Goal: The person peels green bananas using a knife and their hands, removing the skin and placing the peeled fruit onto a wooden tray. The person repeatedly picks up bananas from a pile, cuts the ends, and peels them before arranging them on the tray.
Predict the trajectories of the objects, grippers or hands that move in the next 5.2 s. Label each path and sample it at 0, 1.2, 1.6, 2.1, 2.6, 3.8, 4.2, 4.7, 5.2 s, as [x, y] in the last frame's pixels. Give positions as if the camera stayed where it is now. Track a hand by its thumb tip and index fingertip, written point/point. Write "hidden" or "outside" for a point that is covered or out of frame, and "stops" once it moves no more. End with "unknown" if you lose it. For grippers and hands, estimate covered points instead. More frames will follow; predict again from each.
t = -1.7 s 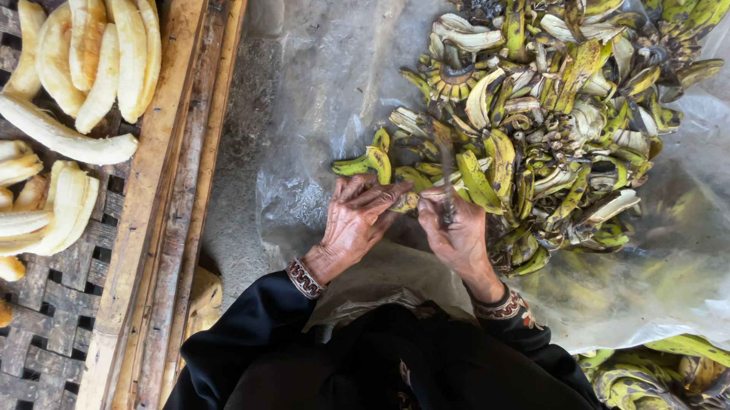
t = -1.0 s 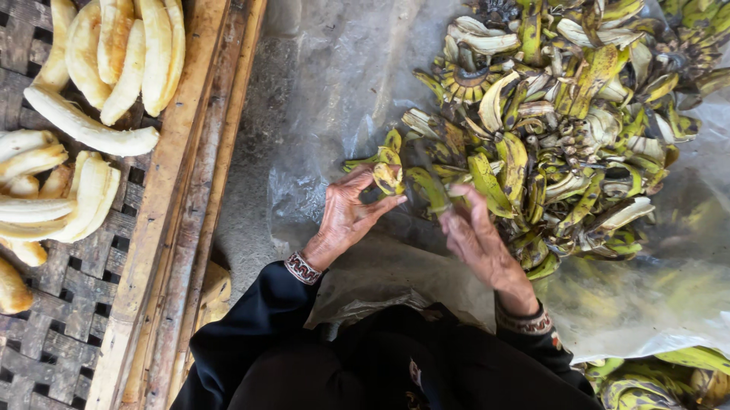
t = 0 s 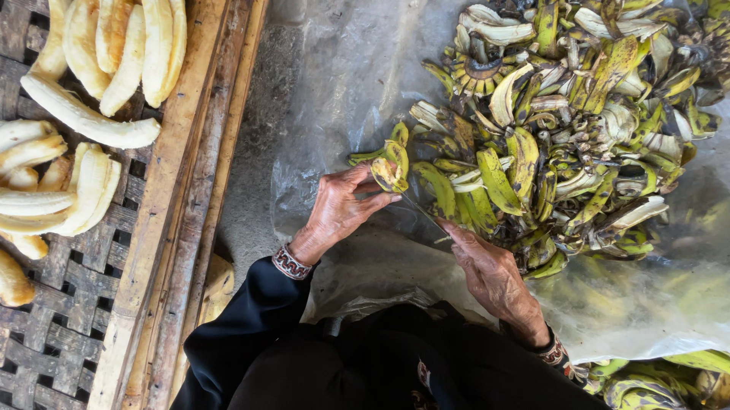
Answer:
knife with dark handle: [427, 214] [449, 189] [474, 183] [458, 190] [472, 190] [501, 218] [435, 198] [426, 193] [462, 196]
blemished yellow-green banana: [391, 169] [411, 200] [418, 210] [424, 199] [427, 200] [544, 193] stops
small green banana: [437, 187] [437, 187] [437, 187] hidden hidden [445, 192] [434, 194] [421, 196] [424, 206]
left hand: [394, 197]/[390, 167] [409, 209]/[416, 173] [407, 206]/[414, 175] [408, 202]/[408, 173] [404, 198]/[403, 191] [420, 196]/[446, 180] [427, 204]/[434, 179] [418, 209]/[418, 181] [431, 216]/[416, 193]
right hand: [457, 252]/[446, 218] [423, 212]/[425, 202] [435, 208]/[435, 206] [428, 223]/[426, 214] [426, 225]/[428, 217] [504, 221]/[496, 200] [453, 229]/[463, 183] [444, 220]/[449, 178] [471, 208]/[462, 201]

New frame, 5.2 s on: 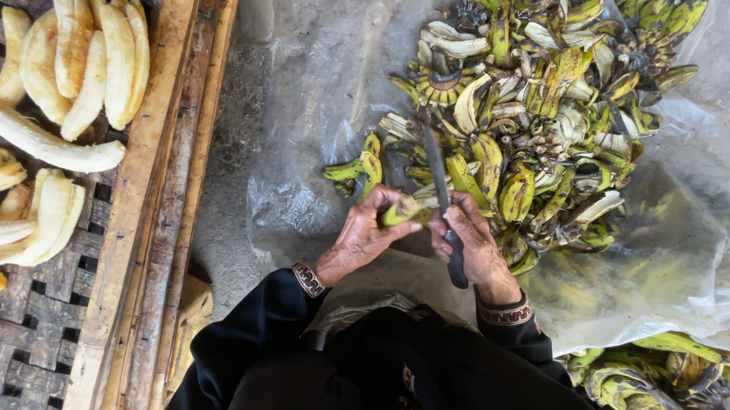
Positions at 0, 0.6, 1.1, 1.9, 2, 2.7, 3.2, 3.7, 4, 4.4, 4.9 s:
knife with dark handle: [443, 199] [487, 193] [443, 183] [490, 180] [511, 176] [442, 187] [388, 197] [425, 206] [424, 168] [430, 174] [376, 224]
small green banana: [404, 212] [351, 165] [397, 197] [396, 220] [394, 220] [357, 182] [362, 197] [366, 201] [382, 218] [374, 213] [323, 174]
banana peel with pale inside: hidden hidden hidden [429, 199] [442, 198] [504, 159] stops
left hand: [414, 221]/[398, 200] [344, 161]/[342, 149] [394, 206]/[402, 178] [407, 220]/[412, 176] [406, 224]/[414, 180] [330, 141]/[361, 145] [334, 151]/[374, 146] [345, 160]/[371, 151] [382, 186]/[399, 172] [366, 172]/[383, 161] [274, 140]/[293, 126]
right hand: [452, 211]/[443, 204] [468, 212]/[469, 196] [418, 205]/[419, 199] [450, 193]/[451, 185] [465, 189]/[468, 181] [442, 245]/[431, 216] [414, 229]/[407, 204] [405, 216]/[408, 191] [395, 190]/[404, 176] [402, 202]/[410, 200] [403, 254]/[395, 236]

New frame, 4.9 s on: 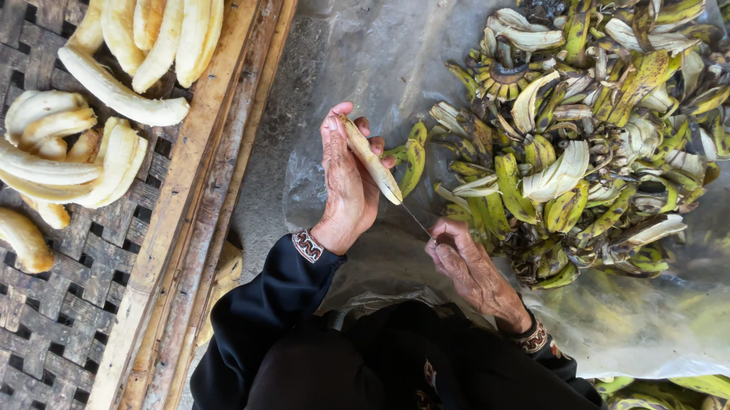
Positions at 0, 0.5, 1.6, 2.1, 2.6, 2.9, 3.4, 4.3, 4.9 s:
knife with dark handle: [415, 219] [415, 220] [394, 194] [395, 180] [380, 166] [376, 159] [408, 145] [417, 176] [425, 204]
small green banana: [372, 161] [377, 165] [408, 200] [411, 206] [405, 206] [402, 206] [242, 122] [70, 114] [70, 114]
short green banana: [413, 166] [413, 166] [413, 166] [413, 166] [413, 166] [413, 166] [413, 166] [414, 182] [406, 220]
left hand: [329, 120]/[349, 109] [336, 125]/[358, 119] [377, 149]/[401, 155] [375, 159]/[408, 167] [371, 160]/[396, 171] [394, 169]/[402, 167] [227, 119]/[181, 75] [392, 202]/[409, 186] [423, 214]/[422, 185]
right hand: [438, 252]/[432, 233] [434, 248]/[433, 226] [426, 227]/[430, 207] [420, 221]/[428, 193] [418, 218]/[421, 189] [418, 210]/[425, 187] [415, 173]/[430, 149] [423, 203]/[454, 184] [445, 231]/[445, 183]

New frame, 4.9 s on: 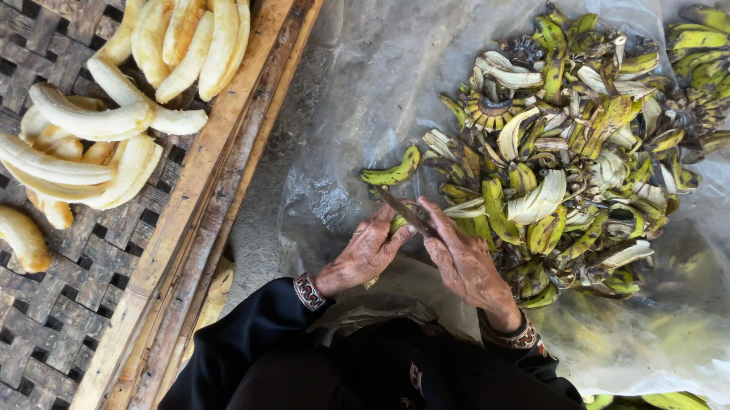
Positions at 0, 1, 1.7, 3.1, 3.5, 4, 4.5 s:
knife with dark handle: [411, 216] [458, 212] [431, 221] [497, 210] [482, 207] [464, 202] hidden
short green banana: [394, 231] [402, 221] [409, 205] [411, 229] [405, 231] [408, 226] [384, 213]
green spotted banana peel: hidden hidden hidden [443, 212] [539, 189] [526, 181] [526, 181]
left hand: [409, 227]/[408, 200] [413, 232]/[410, 211] [393, 196]/[393, 182] [421, 226]/[422, 190] [410, 214]/[417, 186] [369, 190]/[414, 179] [372, 174]/[391, 165]
right hand: [428, 241]/[429, 197] [474, 226]/[459, 218] [415, 237]/[417, 214] [466, 215]/[453, 218] [514, 204]/[528, 194] [431, 230]/[432, 226] [467, 245]/[462, 216]

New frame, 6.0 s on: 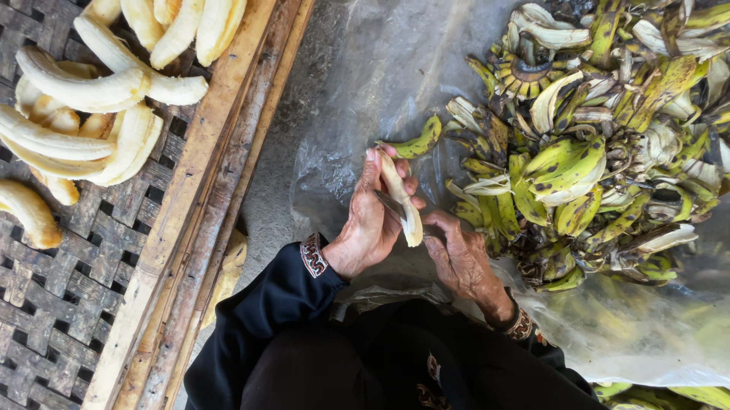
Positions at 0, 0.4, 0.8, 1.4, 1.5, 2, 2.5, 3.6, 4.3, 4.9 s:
knife with dark handle: [397, 208] [396, 202] [396, 188] [406, 175] [435, 176] [413, 143] [483, 180] [513, 201] [455, 182] [505, 174]
short green banana: [400, 198] [409, 202] [412, 215] [393, 206] [381, 207] [85, 29] [110, 36] stops
curved green banana: [416, 143] [416, 143] [416, 143] [416, 143] [416, 143] [421, 145] [447, 189] [451, 187] [445, 168] [455, 209]
left hand: [368, 149]/[394, 154] [380, 150]/[405, 162] [383, 160]/[412, 171] [403, 184]/[401, 163] [388, 180]/[387, 156] outside [455, 181]/[460, 156] [451, 185]/[448, 164] [435, 158]/[442, 142] [458, 203]/[459, 162]
right hand: [427, 237]/[428, 213] [427, 232]/[432, 211] [428, 222]/[434, 199] [429, 195]/[442, 179] [441, 179]/[456, 159] [435, 161]/[434, 134] [464, 194]/[455, 181] [525, 210]/[509, 192] [451, 199]/[458, 178] [477, 186]/[479, 183]

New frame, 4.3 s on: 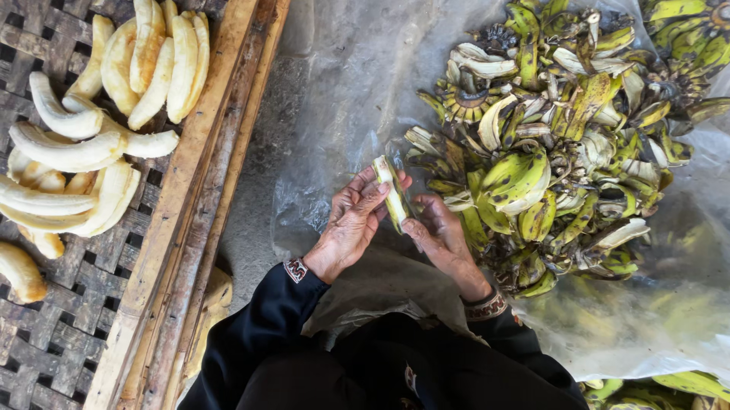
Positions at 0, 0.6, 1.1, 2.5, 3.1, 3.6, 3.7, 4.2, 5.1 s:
knife with dark handle: [411, 205] [455, 193] [497, 191] [377, 224] [373, 211] [443, 232] [457, 236] [520, 256] [434, 235]
curved green banana: [391, 194] [401, 230] [397, 231] [359, 200] [376, 220] [379, 223] [378, 224] [343, 204] hidden
green banana peel: hidden [406, 203] [444, 208] [446, 204] [446, 204] [446, 204] [446, 204] hidden hidden
left hand: [385, 185]/[391, 170] [412, 224]/[409, 186] [407, 228]/[414, 188] [330, 163]/[353, 161] [350, 175]/[379, 184] [356, 193]/[375, 196] [380, 202]/[375, 196] [342, 193]/[335, 163] [192, 147]/[184, 119]
right hand: [409, 220]/[413, 201] [431, 206]/[433, 203] [477, 199]/[474, 196] [406, 251]/[401, 227] [405, 241]/[408, 221] [398, 236]/[401, 216] [397, 234]/[398, 218] [456, 216]/[469, 187] [446, 242]/[441, 214]

